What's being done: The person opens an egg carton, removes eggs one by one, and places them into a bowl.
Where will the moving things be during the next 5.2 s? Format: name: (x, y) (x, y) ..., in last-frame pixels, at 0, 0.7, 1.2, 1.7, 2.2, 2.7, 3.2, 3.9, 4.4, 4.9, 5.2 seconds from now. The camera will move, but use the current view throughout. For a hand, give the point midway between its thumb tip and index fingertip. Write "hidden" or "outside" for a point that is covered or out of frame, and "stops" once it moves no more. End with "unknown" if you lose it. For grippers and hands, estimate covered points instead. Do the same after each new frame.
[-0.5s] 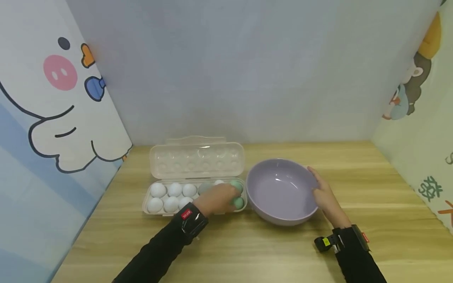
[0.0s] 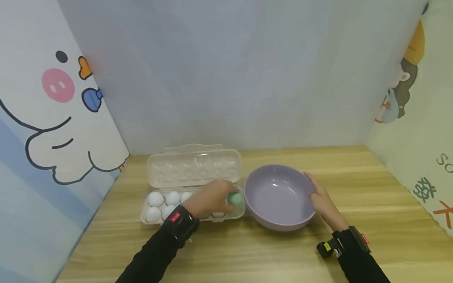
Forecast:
mint green egg: (235, 199) (263, 188) (276, 191) (280, 192) (279, 195) (275, 199) stops
mint green egg: (233, 193) (233, 193) (233, 193) (233, 193) (233, 193) (233, 193) (233, 193) (234, 196) (234, 195) (236, 177) (254, 177)
left hand: (231, 199) (257, 188) (269, 190) (272, 189) (272, 192) (271, 189) (235, 181) (229, 193) (230, 192) (232, 176) (249, 177)

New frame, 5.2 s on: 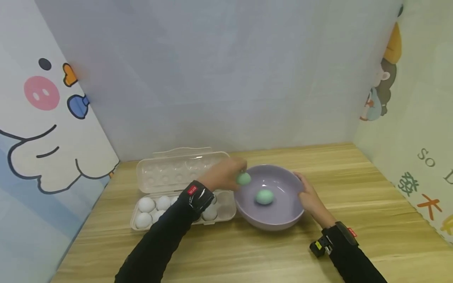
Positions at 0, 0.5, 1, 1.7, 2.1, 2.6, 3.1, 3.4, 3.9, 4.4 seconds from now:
mint green egg: (243, 178) (254, 185) (255, 191) stops
white egg: (209, 197) (209, 197) (209, 197) (209, 197) (209, 197) (209, 197) (209, 198) (209, 196) (216, 184) (246, 191)
left hand: (239, 178) (250, 183) (248, 186) (236, 175) (206, 186) (208, 193) (208, 194) (208, 191) (213, 183) (242, 188)

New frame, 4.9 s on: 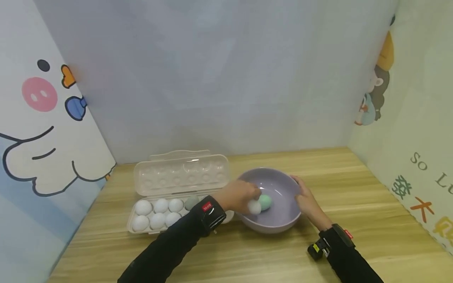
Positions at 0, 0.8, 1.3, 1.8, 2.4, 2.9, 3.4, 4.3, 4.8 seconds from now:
white egg: hidden hidden hidden hidden (207, 215) (208, 214) (208, 209) (262, 195) (274, 207)
left hand: (249, 202) (245, 205) (244, 205) (243, 202) (208, 202) (206, 211) (207, 205) (257, 194) (266, 203)

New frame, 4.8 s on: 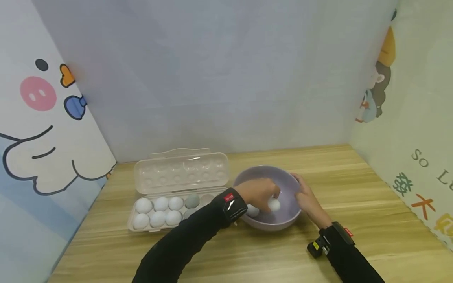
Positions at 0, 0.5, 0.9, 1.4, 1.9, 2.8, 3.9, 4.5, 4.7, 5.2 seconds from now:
white egg: (273, 205) (274, 211) (273, 215) (270, 212) stops
gray egg: (192, 201) (192, 201) (192, 201) (192, 201) (192, 201) (193, 200) (254, 176) (273, 182) (272, 183) (272, 187)
left hand: (266, 201) (268, 207) (268, 209) (263, 202) (210, 184) (191, 197) (250, 176) (268, 180) stops

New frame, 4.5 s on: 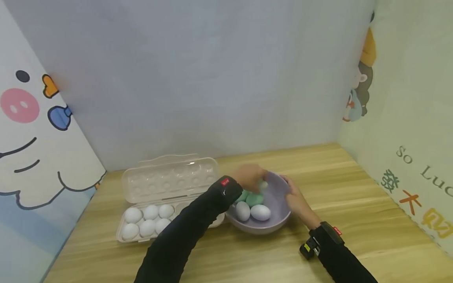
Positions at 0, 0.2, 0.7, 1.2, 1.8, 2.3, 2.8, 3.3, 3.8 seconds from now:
gray egg: (179, 222) (179, 222) (179, 222) (179, 222) (179, 222) (180, 222) (181, 214) (212, 192) (266, 193)
left hand: (257, 183) (259, 183) (256, 185) (255, 182) (189, 190) (179, 218) (176, 212) (211, 192) (259, 191)

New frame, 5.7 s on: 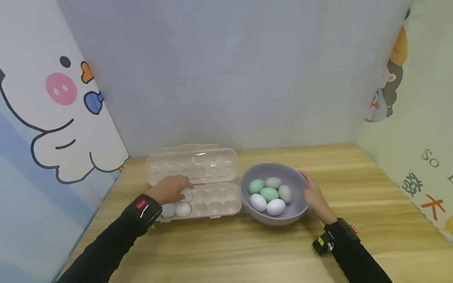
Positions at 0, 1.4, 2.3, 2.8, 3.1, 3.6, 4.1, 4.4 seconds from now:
white egg: (186, 195) (194, 184) (272, 187) (293, 206) (294, 207) (290, 209) (285, 209) (285, 209)
left hand: (189, 190) (193, 185) (268, 186) (286, 202) (288, 201) (284, 201) (232, 178) (192, 188)

